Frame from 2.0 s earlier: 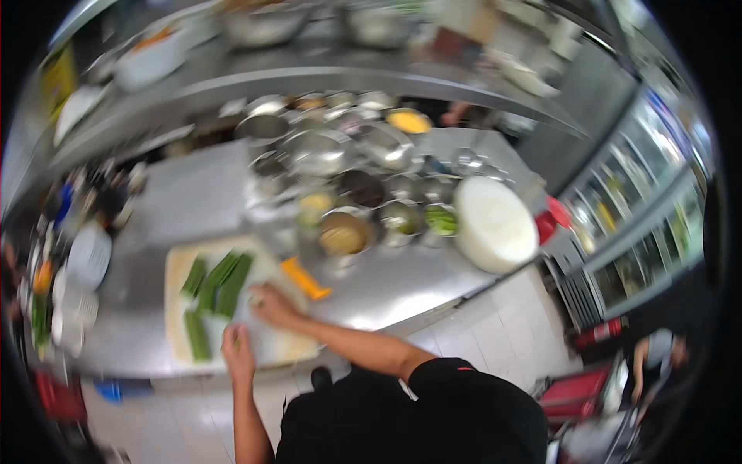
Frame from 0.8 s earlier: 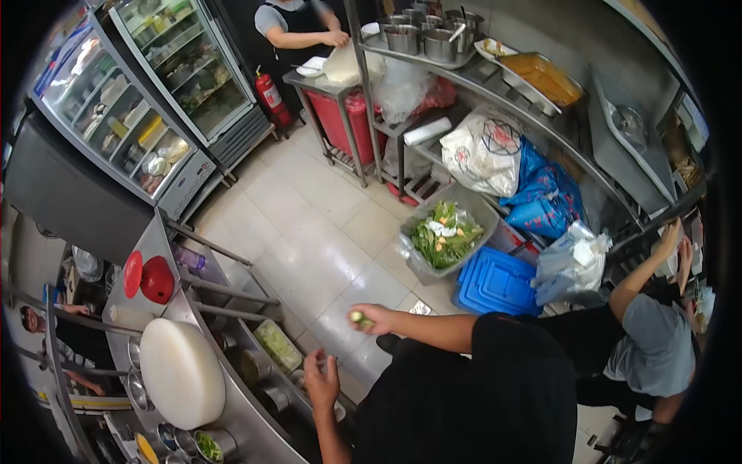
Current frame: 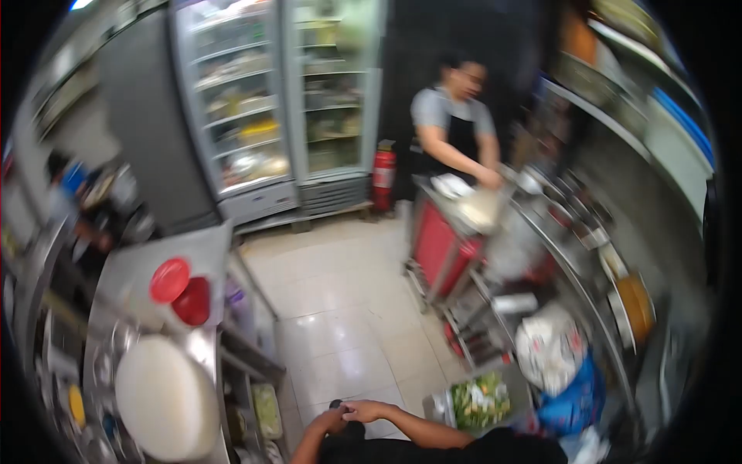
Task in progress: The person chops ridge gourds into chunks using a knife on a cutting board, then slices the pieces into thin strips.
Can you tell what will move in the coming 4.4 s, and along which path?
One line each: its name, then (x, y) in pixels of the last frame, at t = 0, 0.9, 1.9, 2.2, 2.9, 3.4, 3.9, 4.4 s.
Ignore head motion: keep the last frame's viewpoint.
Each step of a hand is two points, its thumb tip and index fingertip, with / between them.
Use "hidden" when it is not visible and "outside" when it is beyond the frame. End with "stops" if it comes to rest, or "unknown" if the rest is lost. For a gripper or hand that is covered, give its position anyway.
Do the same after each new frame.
left hand: (349, 421)/(347, 407) (297, 369)/(273, 371) outside (329, 459)/outside outside outside outside outside
right hand: (343, 419)/(341, 412) (241, 250)/(248, 269) outside outside outside unknown

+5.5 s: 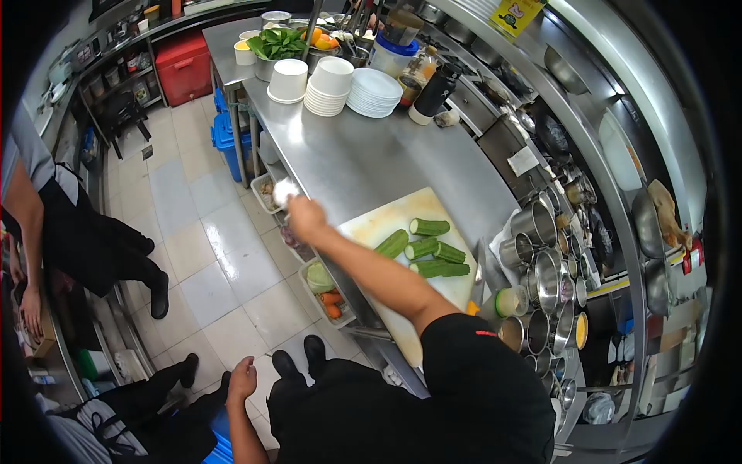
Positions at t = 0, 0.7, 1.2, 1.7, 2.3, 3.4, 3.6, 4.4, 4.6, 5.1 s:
crumpled white cloth: (285, 191) (303, 180) (272, 191) (257, 178) outside hidden hidden hidden hidden hidden
left hand: (251, 368)/(251, 358) (263, 394)/(260, 388) (267, 392)/(264, 385) (283, 360)/(270, 347) (297, 350)/(287, 336) (264, 308)/(256, 281) (297, 313)/(292, 295) (360, 359)/(362, 337) outside unknown
right hand: (292, 210)/(295, 211) (310, 185)/(316, 188) (290, 194)/(290, 196) (260, 178)/(266, 181) (569, 31)/(588, 9) (600, 406)/(623, 398) unknown

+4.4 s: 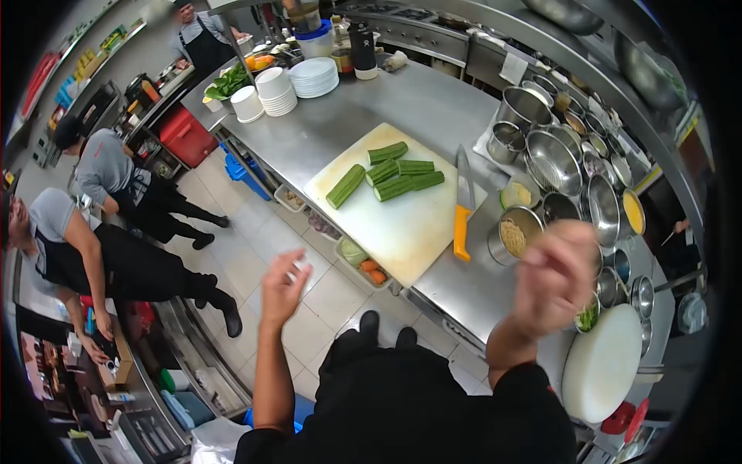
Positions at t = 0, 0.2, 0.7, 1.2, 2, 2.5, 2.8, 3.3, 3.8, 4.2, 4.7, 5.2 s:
large knife with orange handle: (464, 202) (464, 202) (464, 202) (464, 202) (462, 194) (482, 211) (486, 237) (471, 247) (420, 251) (413, 258) (459, 261) (458, 263)
ridge gourd chunk: (393, 188) (393, 188) (393, 188) (393, 188) (393, 188) (396, 186) (393, 209) (395, 227) stops
left hand: (306, 271)/(300, 250) (175, 277)/(161, 278) unknown
right hand: (539, 272)/(543, 236) (657, 408)/(668, 373) unknown

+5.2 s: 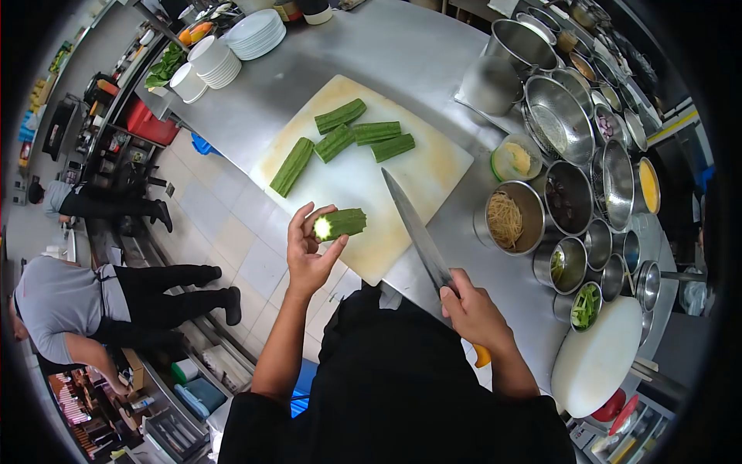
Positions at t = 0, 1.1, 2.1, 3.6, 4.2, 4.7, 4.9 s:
large knife with orange handle: (431, 261) (418, 262) (433, 259) (428, 255) (436, 254) (421, 257) (408, 252)
ridge gourd chunk: (340, 224) (348, 216) (336, 210) (352, 210) (348, 212) (357, 204) (360, 203)
left hand: (345, 239)/(311, 202) (348, 230)/(325, 189) (324, 217)/(317, 198) (269, 255)/(253, 236) (346, 225)/(332, 194) (364, 215)/(345, 183) (359, 216)/(350, 191)
right hand: (444, 292)/(448, 280) (435, 298)/(444, 290) (446, 295)/(453, 284) (441, 295)/(451, 284) (444, 294)/(453, 280) (437, 299)/(444, 286) (432, 304)/(438, 288)

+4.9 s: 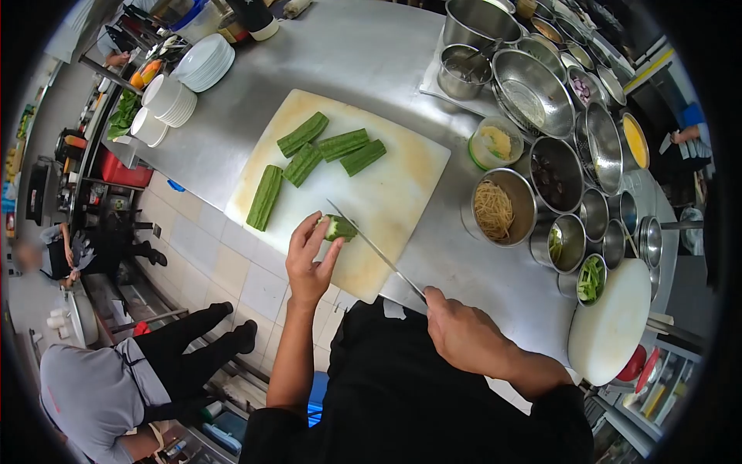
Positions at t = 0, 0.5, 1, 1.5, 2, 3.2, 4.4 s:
large knife with orange handle: (397, 274) (387, 278) (383, 278) (381, 278) (379, 278) (375, 268) (382, 265)
right hand: (431, 319)/(435, 302) (434, 335)/(430, 304) (428, 339)/(426, 308) (427, 339)/(423, 310) (424, 336)/(423, 309) (413, 319)/(415, 299) (414, 308)/(414, 298)

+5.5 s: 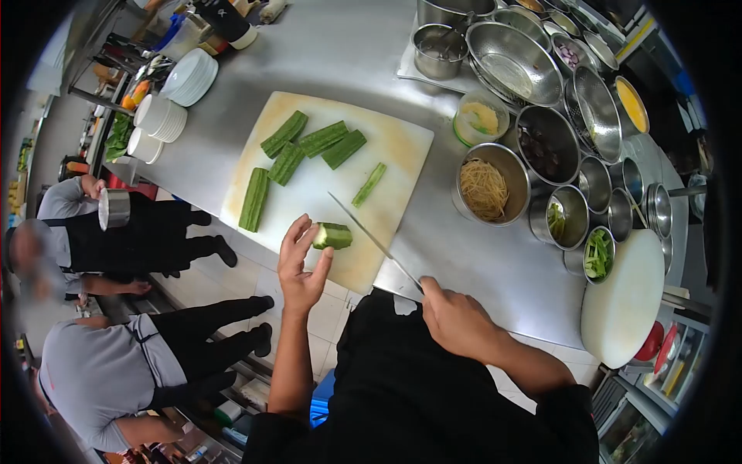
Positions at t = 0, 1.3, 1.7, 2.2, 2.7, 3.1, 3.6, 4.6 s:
large knife with orange handle: (395, 262) (381, 289) (376, 282) (374, 275) (373, 268) (374, 266) (390, 261) (381, 289)
thin strip of gourd skin: hidden hidden hidden hidden (337, 224) (336, 224) (369, 203) (369, 203)
right hand: (427, 307)/(428, 288) (424, 340)/(423, 311) (416, 335)/(417, 312) (413, 323)/(414, 303) (407, 310)/(408, 298) (402, 301)/(407, 295) (415, 297)/(417, 282) (423, 339)/(420, 311)

